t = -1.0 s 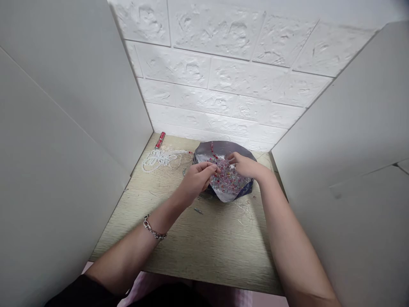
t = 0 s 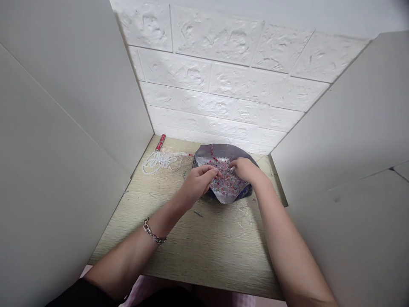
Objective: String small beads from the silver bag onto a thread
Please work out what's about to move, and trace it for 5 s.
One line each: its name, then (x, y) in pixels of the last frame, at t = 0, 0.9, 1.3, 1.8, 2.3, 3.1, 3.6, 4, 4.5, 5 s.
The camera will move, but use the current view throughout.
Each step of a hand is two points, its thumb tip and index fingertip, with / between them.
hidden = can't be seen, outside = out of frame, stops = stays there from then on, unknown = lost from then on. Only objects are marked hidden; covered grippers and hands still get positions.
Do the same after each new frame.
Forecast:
small bead: hidden hidden hidden hidden (228, 166) (226, 175) stops
left hand: (218, 169)/(220, 178) (219, 170)/(220, 178) (219, 170)/(220, 178) (219, 170)/(220, 178) (221, 172)/(222, 180) (226, 177)/(227, 179) stops
right hand: (240, 172)/(228, 169) (233, 171)/(228, 173) (232, 171)/(229, 174) (230, 168)/(228, 169) (229, 163)/(228, 166) (229, 174)/(229, 172) stops

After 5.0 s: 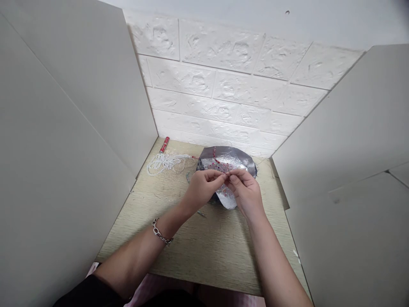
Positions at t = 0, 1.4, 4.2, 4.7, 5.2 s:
left hand: (228, 177)/(229, 179) (231, 177)/(228, 185) (212, 160)/(214, 168) (211, 158)/(211, 165) (215, 166)/(214, 173)

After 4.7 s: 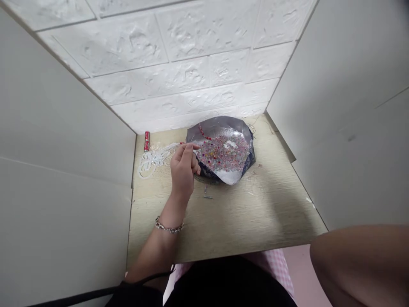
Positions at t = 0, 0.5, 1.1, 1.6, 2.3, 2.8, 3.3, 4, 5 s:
small bead: hidden hidden hidden hidden hidden hidden (227, 133) (213, 153) (217, 152)
left hand: (193, 143)/(197, 150) (201, 150)/(204, 158) (204, 151)/(207, 159) (206, 151)/(210, 160) (210, 153)/(213, 161) (210, 153)/(213, 162) (209, 152)/(212, 160) (212, 154)/(218, 155) (216, 157)/(220, 157)

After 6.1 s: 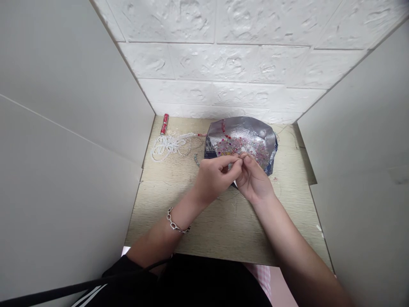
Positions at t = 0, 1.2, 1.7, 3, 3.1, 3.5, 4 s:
right hand: (244, 157)/(243, 156) (242, 158)/(243, 157) (241, 159)/(242, 159) (244, 157)/(241, 158) (244, 156)/(242, 158) (241, 159)/(235, 162) (242, 150)/(238, 154)

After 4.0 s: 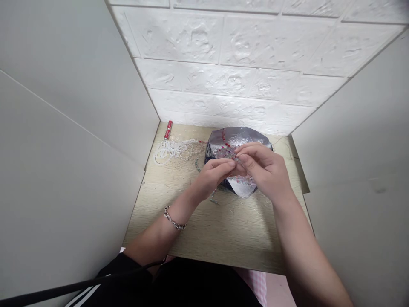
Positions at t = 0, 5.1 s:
left hand: (237, 163)/(243, 173) (233, 159)/(230, 159)
right hand: (241, 156)/(237, 160) outside/(377, 58)

